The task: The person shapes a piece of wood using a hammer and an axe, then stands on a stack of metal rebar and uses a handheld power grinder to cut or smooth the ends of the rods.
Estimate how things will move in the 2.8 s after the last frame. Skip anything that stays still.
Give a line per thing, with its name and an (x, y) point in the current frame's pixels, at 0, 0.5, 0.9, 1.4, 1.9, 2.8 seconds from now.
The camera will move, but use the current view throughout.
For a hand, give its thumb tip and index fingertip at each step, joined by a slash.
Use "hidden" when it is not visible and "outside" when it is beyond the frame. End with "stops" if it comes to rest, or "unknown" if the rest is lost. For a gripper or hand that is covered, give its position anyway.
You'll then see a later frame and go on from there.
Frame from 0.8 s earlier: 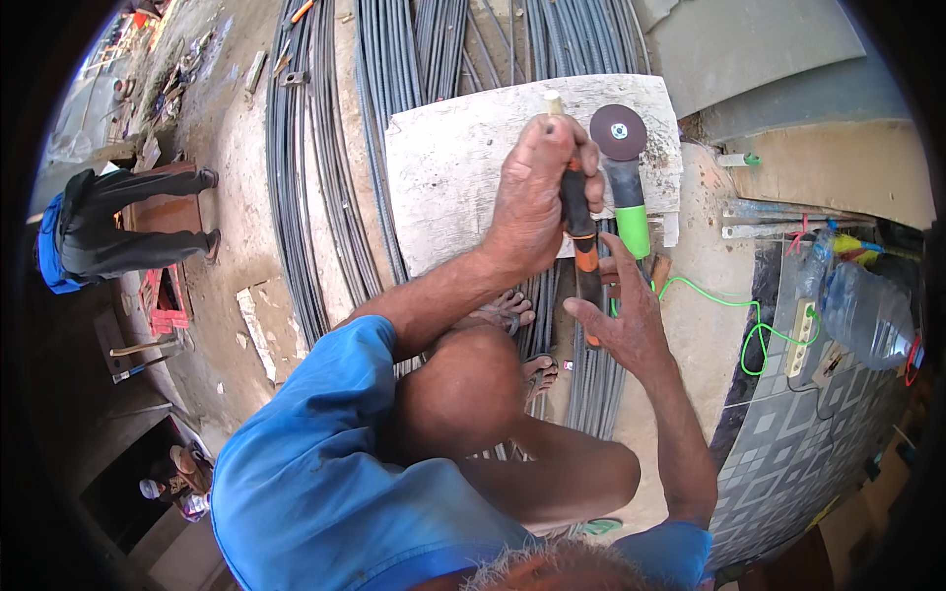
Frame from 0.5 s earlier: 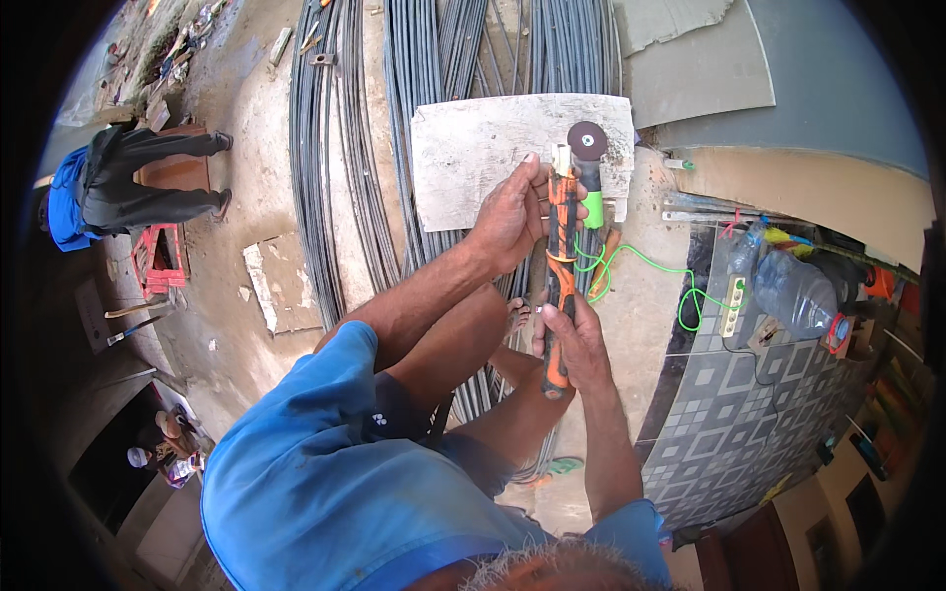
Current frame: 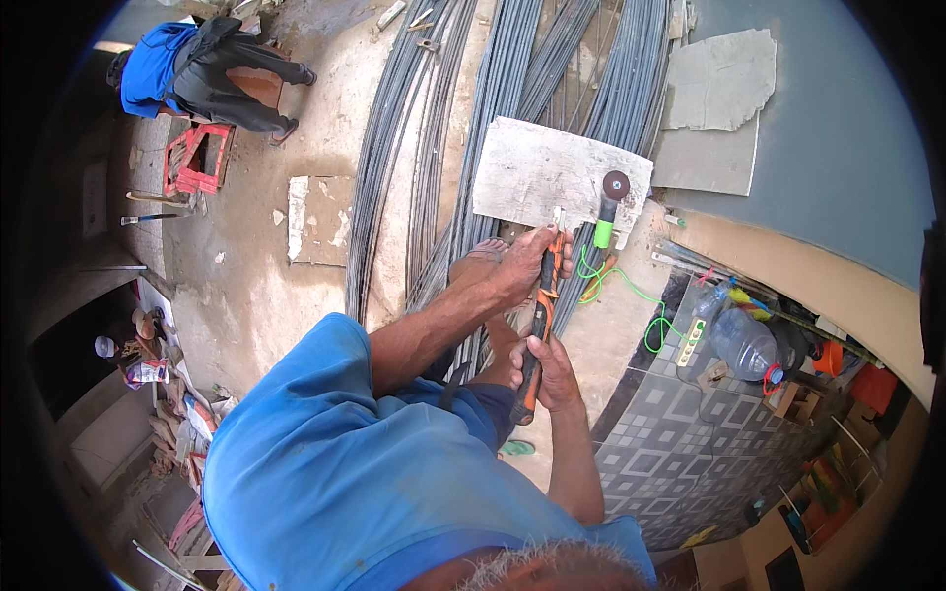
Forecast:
orange and black hammer handle: (541, 321) (520, 289) (490, 194) (504, 64) outside outside
left hand: (551, 225)/(569, 238) (469, 202)/(466, 212) (332, 121)/(338, 130) (341, 127)/(346, 135) (318, 79)/(326, 88) outside
right hand: (534, 336)/(523, 336) (506, 323)/(515, 329) (481, 237)/(492, 237) (493, 98)/(506, 100) outside outside

